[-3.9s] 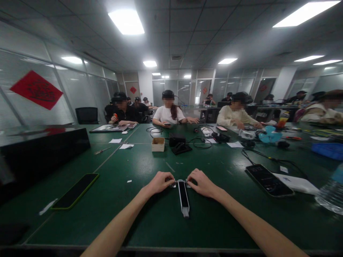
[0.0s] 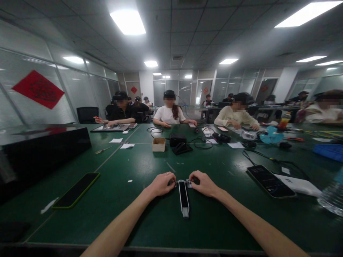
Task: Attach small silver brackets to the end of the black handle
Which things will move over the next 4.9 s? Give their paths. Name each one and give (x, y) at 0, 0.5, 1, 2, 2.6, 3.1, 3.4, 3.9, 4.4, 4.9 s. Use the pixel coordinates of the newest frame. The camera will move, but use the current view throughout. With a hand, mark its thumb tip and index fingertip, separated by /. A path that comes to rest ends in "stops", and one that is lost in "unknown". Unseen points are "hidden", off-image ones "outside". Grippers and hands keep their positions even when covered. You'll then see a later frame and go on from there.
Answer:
small silver screw: (207, 182) (207, 182) (207, 182) (207, 182) (207, 182) (207, 182) (207, 182) (207, 182) (200, 179) (183, 179)
left hand: (174, 184)/(175, 182) (174, 184)/(175, 182) (174, 184)/(175, 182) (174, 184)/(175, 183) (174, 184)/(175, 183) (174, 184)/(175, 183) (174, 184)/(175, 183) (175, 184)/(175, 183) (175, 181)/(175, 180) (181, 183)/(182, 181)
right hand: (190, 184)/(190, 182) (190, 184)/(190, 182) (190, 184)/(190, 183) (190, 181)/(189, 183) (190, 178)/(190, 182) (190, 176)/(190, 183) (190, 176)/(190, 184) (208, 170)/(208, 172) (200, 180)/(200, 180) (184, 180)/(183, 178)

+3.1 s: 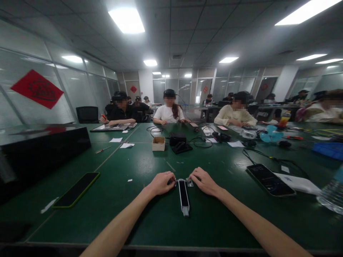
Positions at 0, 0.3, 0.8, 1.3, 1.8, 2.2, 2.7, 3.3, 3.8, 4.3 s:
small silver screw: hidden hidden (206, 181) (200, 178) (182, 178) (182, 179) hidden hidden hidden hidden
left hand: (174, 183)/(175, 182) (174, 183)/(175, 182) (174, 183)/(175, 182) (175, 180)/(175, 179) (181, 182)/(182, 180) (180, 181)/(183, 178) (171, 181)/(173, 180) (173, 182)/(174, 182) stops
right hand: (190, 175)/(190, 182) (190, 175)/(189, 182) (208, 169)/(208, 171) (200, 178)/(200, 179) (184, 179)/(183, 177) (184, 179)/(183, 178) (191, 180)/(190, 180) stops

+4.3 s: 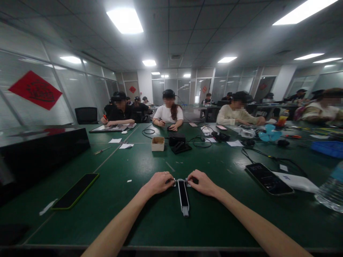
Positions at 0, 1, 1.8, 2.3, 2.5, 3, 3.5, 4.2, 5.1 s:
black handle with silver frame and brackets: (183, 195) (183, 195) (183, 195) (183, 195) (183, 197) (209, 164) (216, 160) (224, 156) (224, 156)
right hand: (189, 182)/(189, 182) (189, 182)/(189, 182) (188, 182)/(188, 182) (186, 185)/(183, 182) (179, 202)/(179, 199) (207, 169)/(206, 170) unknown

